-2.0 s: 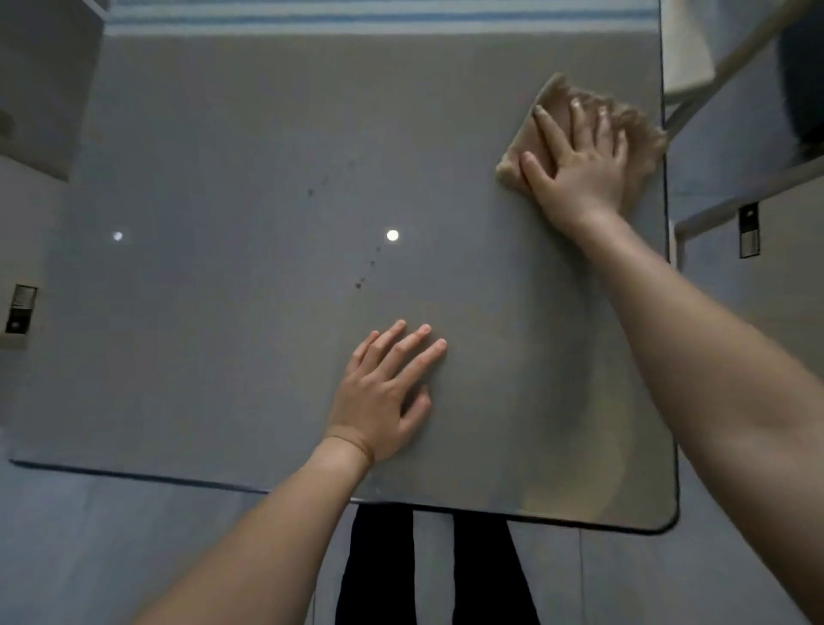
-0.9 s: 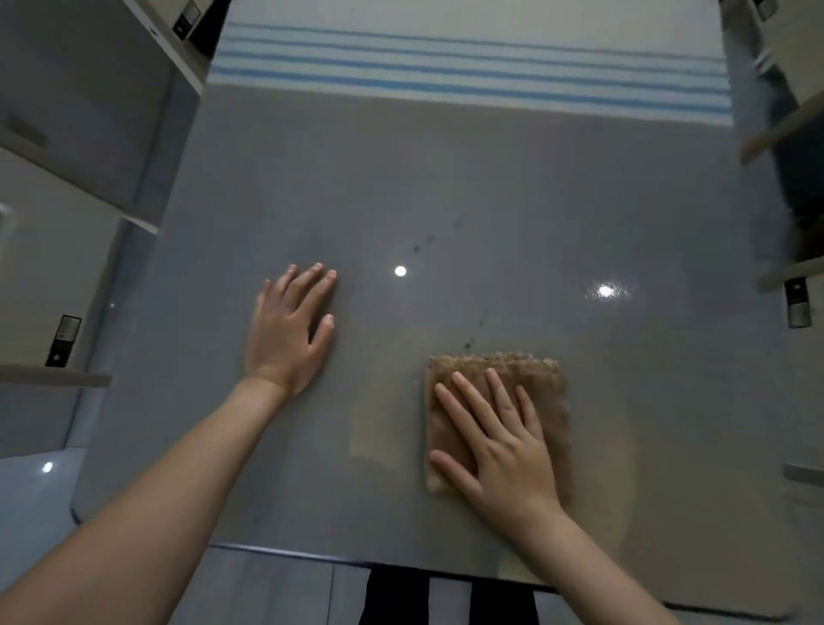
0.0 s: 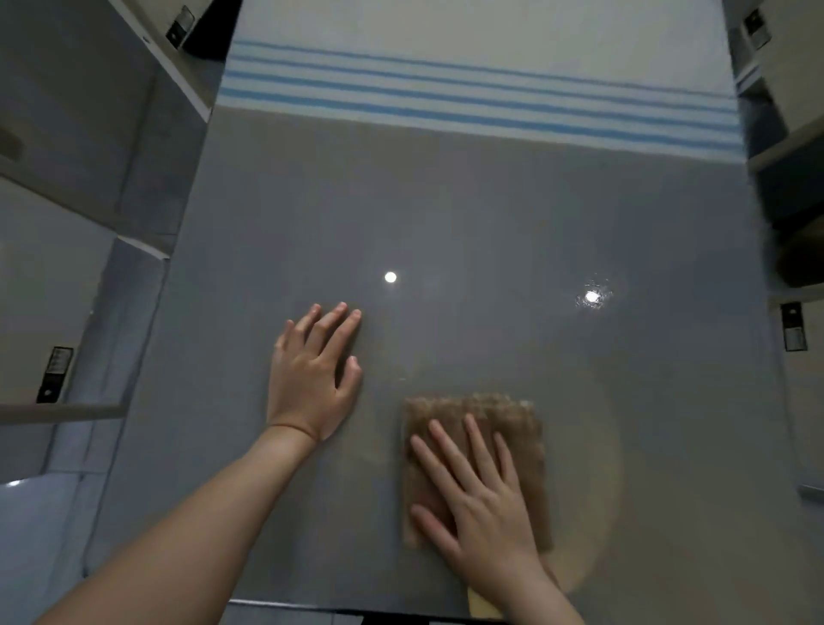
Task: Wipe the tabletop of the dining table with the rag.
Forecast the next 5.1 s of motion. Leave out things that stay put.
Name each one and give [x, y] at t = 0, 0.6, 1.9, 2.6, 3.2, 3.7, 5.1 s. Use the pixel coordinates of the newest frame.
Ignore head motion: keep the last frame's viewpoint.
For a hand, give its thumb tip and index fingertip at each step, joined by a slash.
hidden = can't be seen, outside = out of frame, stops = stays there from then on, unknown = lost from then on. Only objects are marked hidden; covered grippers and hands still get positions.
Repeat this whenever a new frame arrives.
brown rag: [475, 472] [465, 213] [329, 155] [474, 162] [455, 491] [453, 281] [360, 180]
left hand: [351, 356]/[354, 314] [349, 356]/[354, 313] [349, 361]/[353, 315] [347, 359]/[352, 312] [346, 357]/[351, 313] [348, 360]/[352, 315] [141, 423]/[119, 379]
right hand: [417, 514]/[419, 443] [414, 215]/[427, 175] [279, 174]/[281, 131] [431, 171]/[445, 131] [402, 535]/[399, 463] [401, 290]/[417, 245] [303, 177]/[325, 139]

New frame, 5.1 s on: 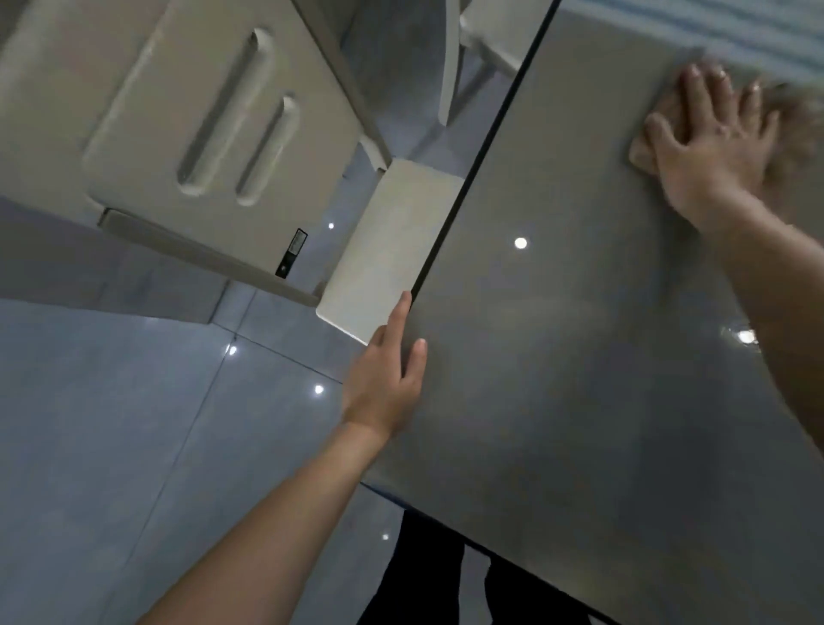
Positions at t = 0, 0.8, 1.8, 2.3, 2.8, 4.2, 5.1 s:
brown rag: [727, 142] [604, 261] [566, 334] [629, 148] [585, 476] [573, 444] [572, 383]
right hand: [657, 122]/[694, 79] [538, 271]/[551, 215] [508, 349]/[509, 295] [574, 147]/[585, 104] [520, 479]/[531, 420] [507, 437]/[525, 382] [596, 417]/[615, 439]

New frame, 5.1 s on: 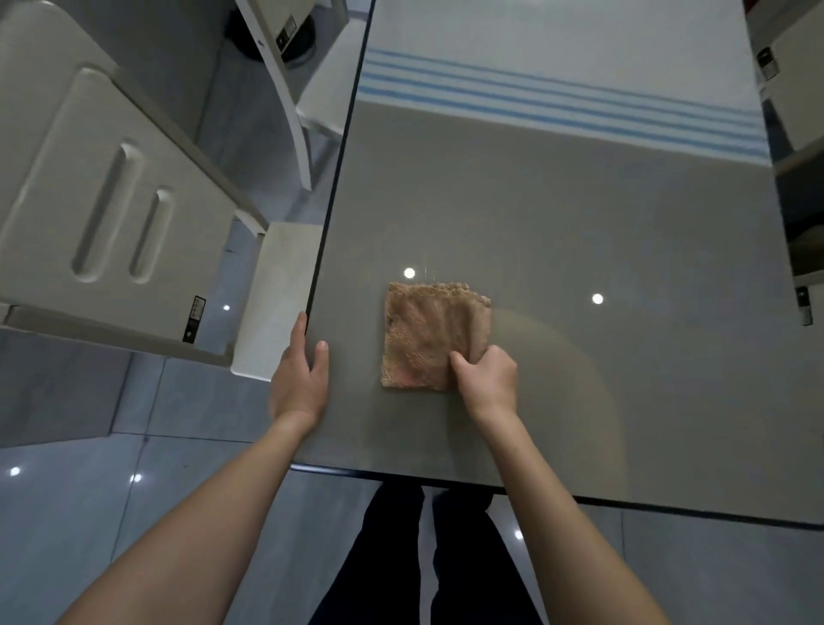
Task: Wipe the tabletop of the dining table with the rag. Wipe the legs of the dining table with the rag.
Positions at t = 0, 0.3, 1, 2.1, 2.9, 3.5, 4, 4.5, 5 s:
brown rag: [435, 335] [438, 337] [564, 610] outside [341, 448] [362, 434] [336, 451] stops
left hand: [322, 343]/[302, 314] [312, 360]/[301, 340] outside [136, 580]/[147, 586] [320, 415]/[334, 423] [318, 423]/[337, 409] [319, 414]/[336, 410] [337, 386]/[340, 390] [336, 382]/[343, 387]
right hand: [455, 351]/[474, 363] [458, 347]/[467, 355] [573, 614]/outside outside [364, 448]/[358, 447] [356, 432]/[364, 420] [332, 451]/[344, 438] [335, 458]/[341, 430] [344, 448]/[337, 437]

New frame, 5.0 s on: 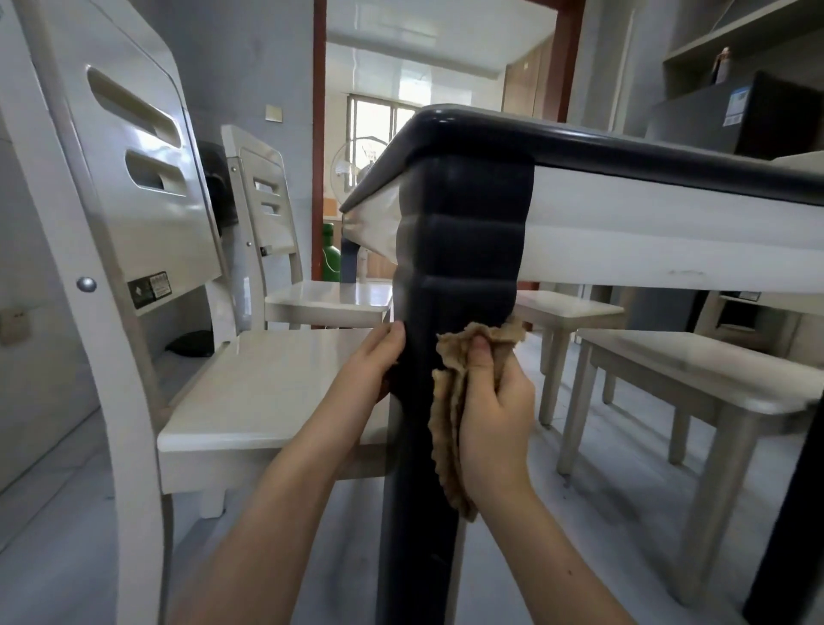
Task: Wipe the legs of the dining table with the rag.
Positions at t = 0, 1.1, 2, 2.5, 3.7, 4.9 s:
brown rag: [466, 397] [451, 421] [427, 613] [445, 466] [433, 592] outside
left hand: [404, 319]/[418, 332] [406, 317]/[426, 324] [404, 406]/[412, 393] [403, 407]/[411, 392] [417, 441]/[413, 415] [422, 446]/[421, 417]
right hand: [478, 341]/[450, 354] [466, 367]/[441, 377] [443, 568]/[428, 540] [463, 462]/[449, 441] [462, 578]/[429, 572] [458, 608]/[441, 594]

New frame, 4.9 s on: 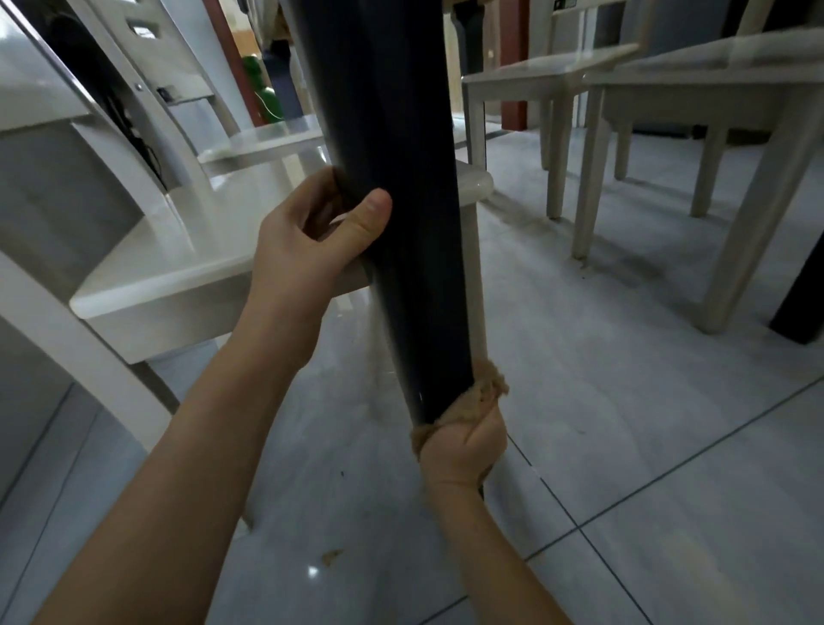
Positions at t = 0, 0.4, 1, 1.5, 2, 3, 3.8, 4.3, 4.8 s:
brown rag: [463, 406] [462, 488] [491, 561] hidden hidden hidden hidden hidden outside
left hand: [385, 197]/[378, 167] [380, 200]/[374, 174] [394, 400]/[385, 378] unknown
right hand: [487, 382]/[466, 375] [488, 446]/[466, 454] [501, 534]/[495, 519] unknown

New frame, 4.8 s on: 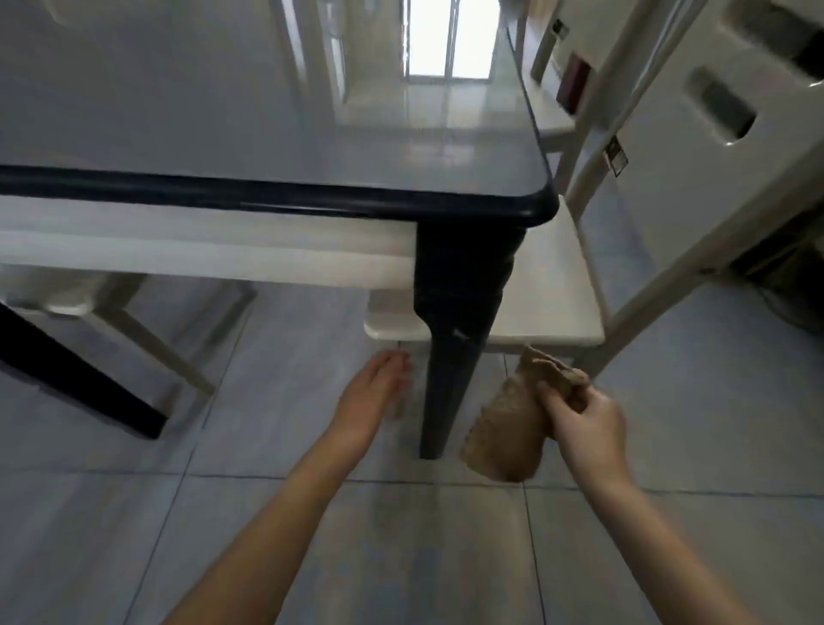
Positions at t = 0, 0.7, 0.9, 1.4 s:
brown rag: [518, 419] [464, 367] [456, 381] [456, 385]
left hand: [400, 355]/[417, 354] [434, 320]/[457, 320] [434, 319]/[453, 324] [443, 305]/[455, 323]
right hand: [538, 382]/[537, 387] [505, 330]/[482, 321] [495, 344]/[469, 333] [493, 348]/[486, 326]

